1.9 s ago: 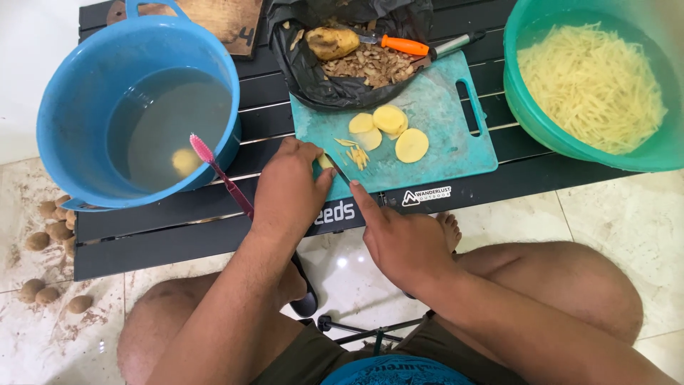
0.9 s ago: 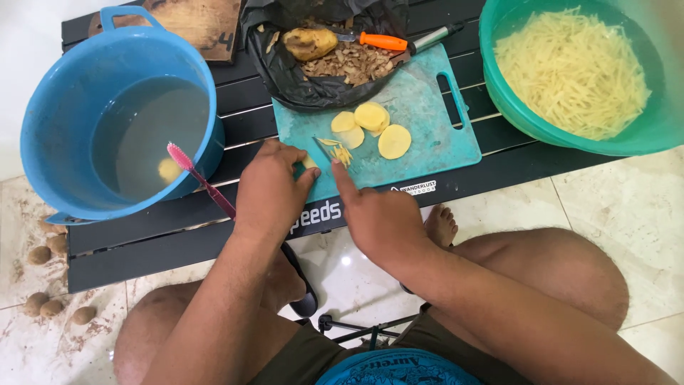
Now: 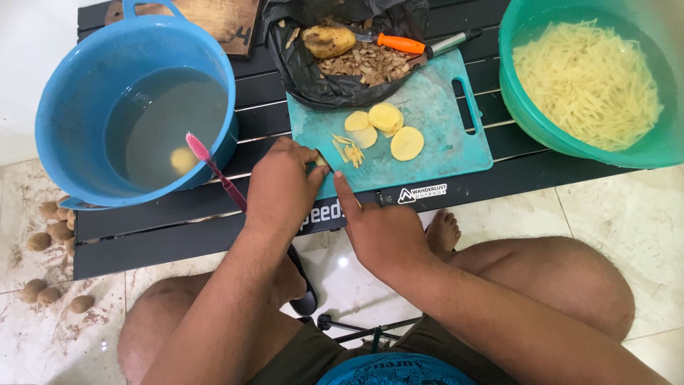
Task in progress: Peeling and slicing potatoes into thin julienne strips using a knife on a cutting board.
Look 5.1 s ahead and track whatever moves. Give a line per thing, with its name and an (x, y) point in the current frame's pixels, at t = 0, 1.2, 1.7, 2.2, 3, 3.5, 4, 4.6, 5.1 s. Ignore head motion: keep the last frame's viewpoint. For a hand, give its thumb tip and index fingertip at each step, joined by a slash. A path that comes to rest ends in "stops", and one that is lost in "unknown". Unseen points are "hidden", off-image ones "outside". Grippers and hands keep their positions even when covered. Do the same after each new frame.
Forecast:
small knife with yellow-orange handle: (329, 167) (327, 167) (335, 172) (330, 171) (334, 173) (328, 170) (333, 168) (328, 173) (358, 166)
left hand: (322, 175)/(315, 161) (320, 174)/(315, 162) (319, 175)/(316, 163) (319, 175)/(315, 167) (317, 174)/(315, 165) (315, 173)/(314, 171) (315, 173)/(314, 173) (313, 171)/(314, 173) (334, 163)/(336, 161)
right hand: (355, 220)/(340, 179) (353, 220)/(337, 178) (366, 222)/(348, 182) (359, 224)/(342, 184) (365, 225)/(347, 183) (357, 220)/(340, 182) (360, 221)/(347, 179) (354, 224)/(338, 182) (378, 202)/(369, 169)

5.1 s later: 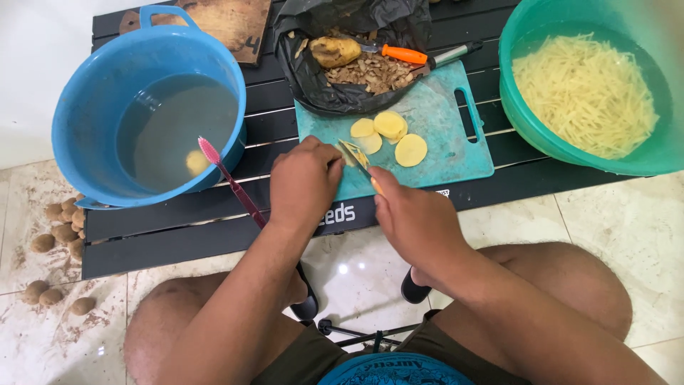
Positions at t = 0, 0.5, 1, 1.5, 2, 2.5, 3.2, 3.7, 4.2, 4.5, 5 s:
small knife with yellow-orange handle: (361, 168) (371, 169) (374, 179) (378, 183) (379, 187) (359, 177) (356, 170) (351, 170) (349, 162) (347, 169) (343, 161)
peeled potato slice: (362, 128) (362, 128) (362, 128) (362, 128) (369, 130) (332, 127) (333, 162) stops
left hand: (337, 165)/(339, 163) (345, 173)/(356, 161) (334, 166)/(347, 159) (346, 169)/(358, 167) (368, 141)/(365, 126) (328, 131)/(330, 117) (334, 179)/(322, 159) stops
right hand: (381, 202)/(372, 171) (392, 195)/(379, 170) (398, 207)/(384, 183) (403, 212)/(388, 188) (406, 208)/(386, 184) (395, 216)/(372, 184) (386, 212)/(369, 178) (383, 214)/(367, 180) (374, 207)/(362, 174) (377, 213)/(362, 180) (368, 206)/(355, 172)

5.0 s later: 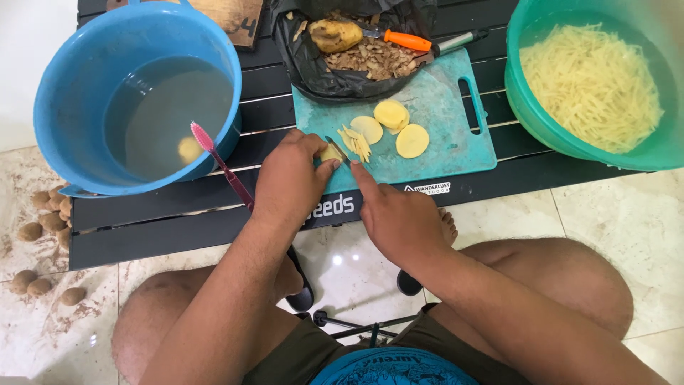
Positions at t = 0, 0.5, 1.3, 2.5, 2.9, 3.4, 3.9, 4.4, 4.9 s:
right hand: (369, 201)/(356, 166) (377, 209)/(361, 174) (375, 211)/(353, 174) (374, 218)/(360, 182) (365, 212)/(350, 176) (376, 217)/(363, 182) (365, 216)/(352, 180) (375, 214)/(362, 177) (365, 218)/(349, 180)

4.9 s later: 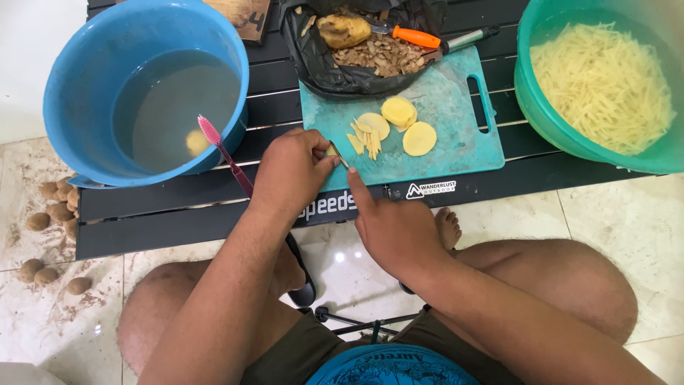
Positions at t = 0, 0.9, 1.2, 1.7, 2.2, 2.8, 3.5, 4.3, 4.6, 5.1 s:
small knife with yellow-orange handle: (343, 160) (344, 161) (337, 154) (348, 151) (352, 146) (351, 157) (348, 156) (350, 158) (343, 153) (348, 159)
right hand: (367, 214)/(352, 175) (369, 214)/(355, 177) (362, 206)/(349, 166) (372, 204)/(361, 166) (377, 196)/(365, 160) (375, 208)/(363, 172) (374, 207)/(362, 172) (374, 209)/(363, 171) (366, 203)/(354, 165) (371, 212)/(360, 174)

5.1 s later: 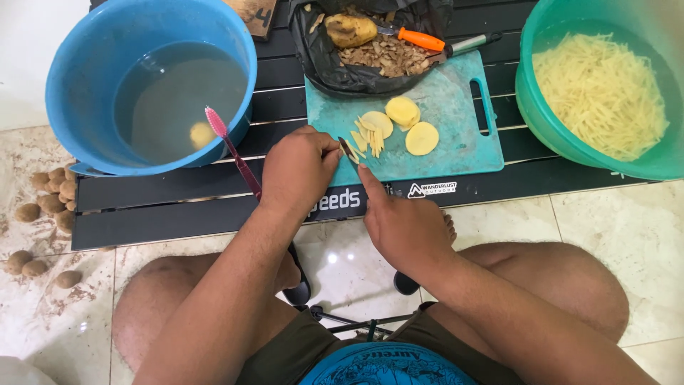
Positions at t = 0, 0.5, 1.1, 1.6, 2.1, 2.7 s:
small knife with yellow-orange handle: (352, 156) (347, 150) (348, 154) (369, 155) (378, 152) (379, 159)
left hand: (333, 154)/(337, 155) (331, 155)/(336, 151) (333, 155)/(336, 154) (333, 155)/(335, 148) (352, 151)/(359, 137) (343, 154)/(353, 130)
right hand: (374, 208)/(363, 171) (366, 197)/(357, 160) (366, 206)/(356, 168) (384, 193)/(378, 157) (398, 177)/(385, 158) (406, 187)/(392, 162)

